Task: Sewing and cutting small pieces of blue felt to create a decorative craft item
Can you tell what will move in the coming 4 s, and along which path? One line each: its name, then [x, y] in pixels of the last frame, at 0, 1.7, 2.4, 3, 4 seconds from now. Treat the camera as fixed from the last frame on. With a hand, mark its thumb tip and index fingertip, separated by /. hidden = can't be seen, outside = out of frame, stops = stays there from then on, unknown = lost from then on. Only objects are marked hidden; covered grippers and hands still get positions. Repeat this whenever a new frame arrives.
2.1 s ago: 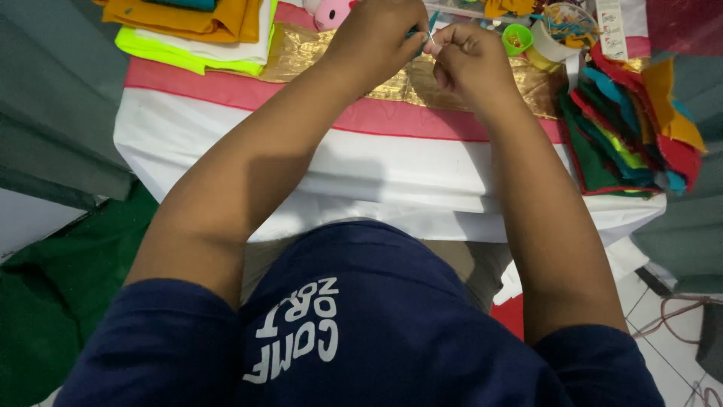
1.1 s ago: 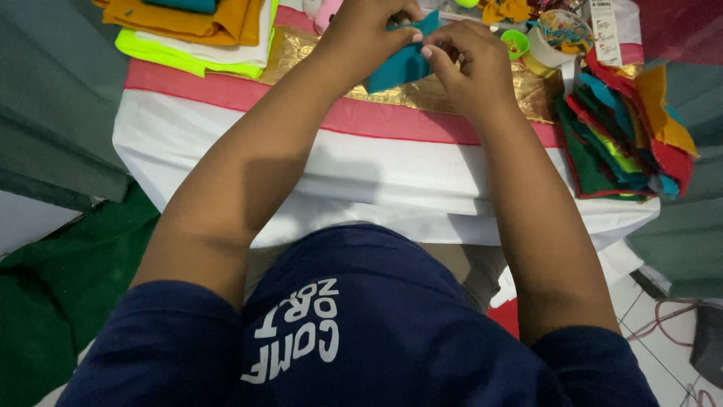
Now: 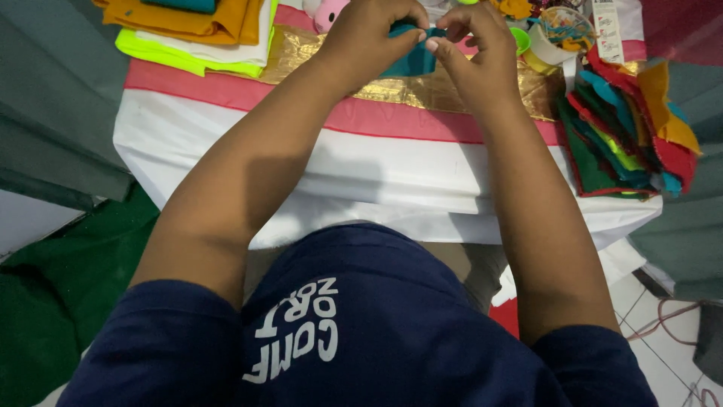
folded blue felt piece: [411, 54] [417, 15] [415, 33] [405, 33] [411, 38]
left hand: [418, 35]/[425, 34] outside [418, 18]/outside [421, 21]/outside [415, 35]/[427, 25]
right hand: [430, 39]/[440, 29] outside outside outside [428, 11]/[435, 18]

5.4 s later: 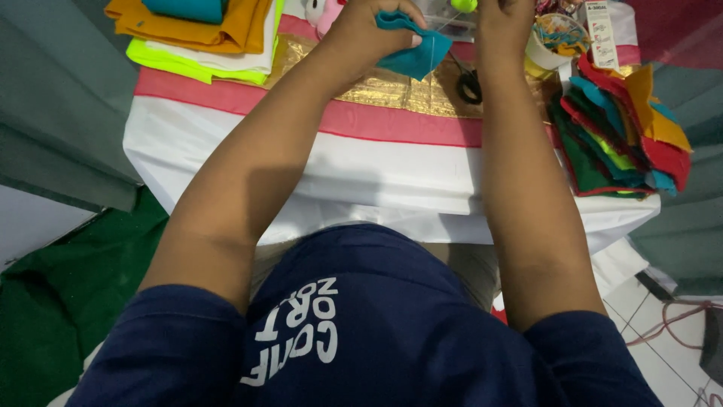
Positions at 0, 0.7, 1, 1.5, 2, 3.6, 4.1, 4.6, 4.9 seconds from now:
folded blue felt piece: [415, 47] [413, 49] [406, 46] [402, 48] [408, 38] [391, 27] [393, 10] [397, 15] [394, 32]
left hand: [419, 40]/[422, 23] [413, 41]/[418, 24] [409, 38]/[414, 27] [409, 40]/[412, 32] [413, 34]/[418, 22] [397, 3]/outside [404, 9]/[408, 10] [399, 1]/outside [401, 4]/outside
right hand: outside outside outside outside [453, 16]/[433, 9] [416, 23]/[409, 22] [413, 24]/[407, 25] [416, 24]/[412, 26] [421, 24]/[415, 24]

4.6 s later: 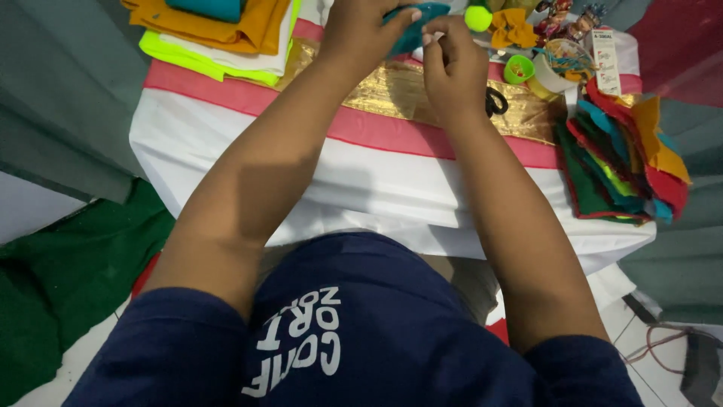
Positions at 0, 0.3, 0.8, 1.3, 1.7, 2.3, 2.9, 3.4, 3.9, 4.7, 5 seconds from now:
folded blue felt piece: [412, 27] [408, 44] [409, 46] [409, 50] [408, 53] [407, 62] [417, 62] [410, 76] [415, 76] [415, 41] [410, 45]
sewing needle with white thread: hidden [429, 31] [425, 38] [436, 25] [432, 30] [431, 33] [431, 28] [442, 42] [444, 34] [432, 27] [431, 33]
left hand: [416, 14]/outside [418, 17]/[414, 6] [416, 21]/[420, 15] unknown
right hand: [431, 38]/[427, 39] [436, 38]/[430, 38] [432, 42]/[426, 44] [447, 42]/[441, 44] [442, 43]/[439, 44] [442, 43]/[439, 46] [441, 44]/[438, 38] [456, 48]/[448, 43] [451, 36]/[442, 18] [441, 42]/[431, 29] [438, 44]/[429, 29]

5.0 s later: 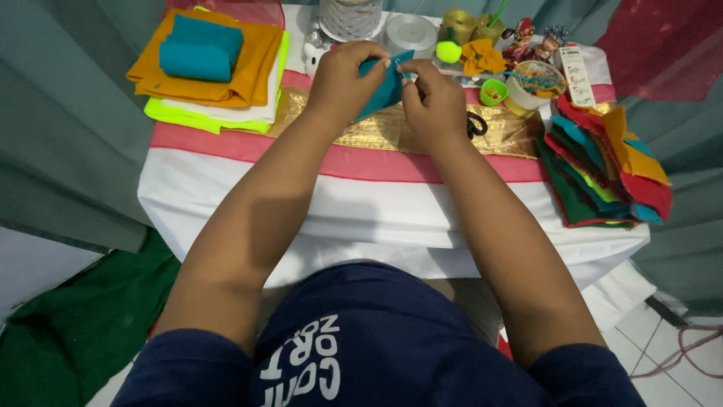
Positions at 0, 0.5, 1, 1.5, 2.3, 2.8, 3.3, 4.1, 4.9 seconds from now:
folded blue felt piece: [384, 86] [385, 90] [384, 91] [383, 91] [383, 92] [383, 92] [382, 94] [383, 95] [385, 102]
left hand: [383, 62]/[388, 59] [384, 62]/[391, 55] [386, 61]/[391, 56] [392, 66]/[394, 58] [383, 68]/[388, 63] [385, 68]/[389, 64] [383, 72]/[389, 66] [381, 79]/[385, 77] [386, 83]/[391, 80]

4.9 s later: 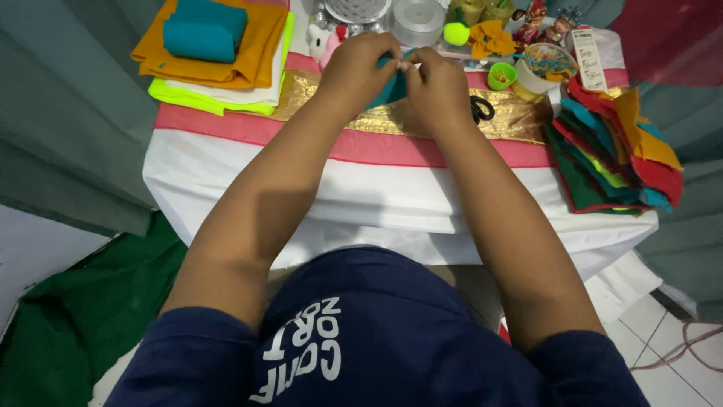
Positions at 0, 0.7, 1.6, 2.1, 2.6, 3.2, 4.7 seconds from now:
folded blue felt piece: [391, 84] [390, 72] [398, 83] [401, 83] [407, 76] [410, 88] [399, 69]
sewing needle with white thread: [403, 64] hidden [412, 61] [424, 56] [423, 54] hidden [428, 52]
left hand: [392, 63]/[398, 60] [389, 54]/[397, 49] [402, 71]/[411, 56] [412, 67]/[404, 46] [411, 63]/[412, 50] [417, 84]/[420, 76] [403, 57]/[403, 44]
right hand: [409, 67]/[407, 65] [394, 79]/[414, 45] [420, 51]/[417, 56] [428, 45]/[428, 48] [427, 50]/[431, 55] [464, 39]/[464, 33] [435, 52]/[429, 54]

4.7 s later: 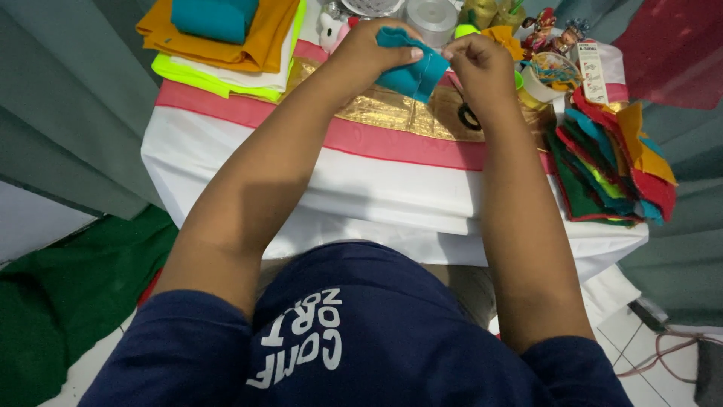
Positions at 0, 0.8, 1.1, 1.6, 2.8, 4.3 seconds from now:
folded blue felt piece: [413, 66] [399, 45] [395, 34] [403, 57] [412, 72] [415, 86]
sewing needle with white thread: [442, 52] [414, 68] [430, 64] [474, 32] hidden hidden
left hand: [419, 54]/[420, 42] [402, 23]/[394, 7] [394, 14]/outside [409, 43]/[410, 28] [422, 55]/[424, 45] [428, 78]/[431, 68]
right hand: [449, 52]/[443, 54] [407, 70]/[411, 68] [433, 70]/[426, 67] [481, 31]/[476, 28] [592, 34]/[573, 16] [450, 60]/[449, 83]

